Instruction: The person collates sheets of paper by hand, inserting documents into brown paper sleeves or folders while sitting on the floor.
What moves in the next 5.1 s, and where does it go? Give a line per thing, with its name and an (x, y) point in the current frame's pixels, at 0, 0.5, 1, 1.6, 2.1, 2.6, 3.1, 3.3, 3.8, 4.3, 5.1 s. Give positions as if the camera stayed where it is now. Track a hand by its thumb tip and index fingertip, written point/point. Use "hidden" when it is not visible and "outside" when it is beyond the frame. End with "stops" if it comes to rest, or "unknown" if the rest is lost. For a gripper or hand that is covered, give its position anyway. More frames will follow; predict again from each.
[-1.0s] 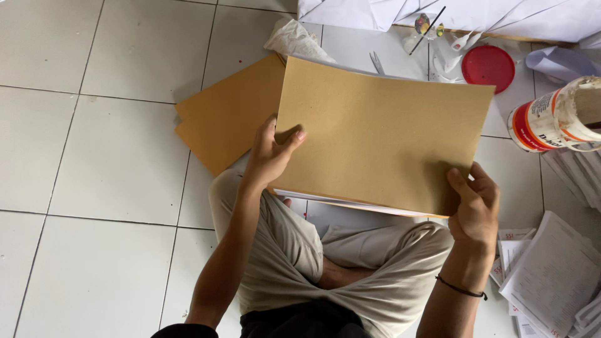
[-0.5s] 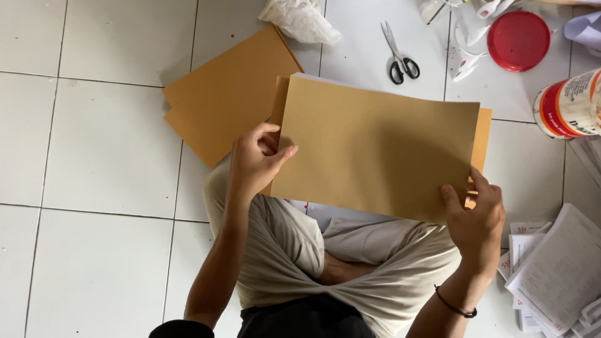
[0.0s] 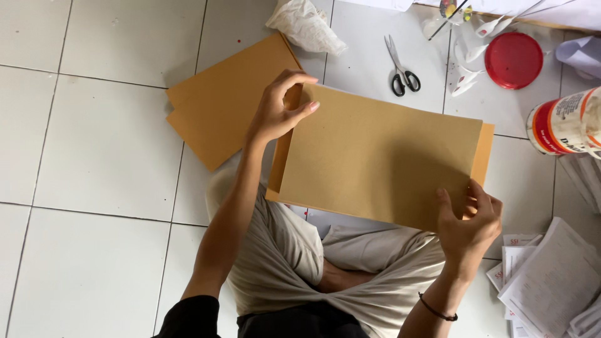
left hand: (316, 108)/(315, 87) (311, 99)/(310, 94) (317, 99)/(317, 88) (316, 97)/(315, 89) (315, 97)/(314, 88) (349, 115)/(350, 95) (447, 122)/(426, 127) (445, 122)/(429, 126) (446, 124)/(431, 121) (466, 126)/(450, 129) (399, 123)/(398, 113)
right hand: (441, 198)/(473, 187) (433, 196)/(463, 184) (303, 217)/(302, 184) (302, 216)/(303, 181) (298, 216)/(300, 182) (404, 240)/(422, 210) (435, 238)/(453, 220) (434, 239)/(455, 218) (450, 244)/(473, 223) (459, 246)/(475, 228) (406, 207)/(433, 175)

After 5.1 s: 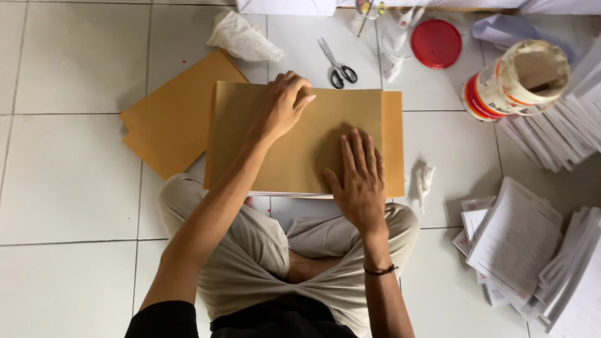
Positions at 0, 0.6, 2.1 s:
tan-covered paper document: (296, 139) (291, 138) (266, 133)
left hand: (311, 103)/(308, 95) (244, 86)/(229, 94) (164, 166)/(153, 181)
right hand: (326, 176)/(343, 142) (230, 192)/(228, 169) (195, 237)/(194, 240)

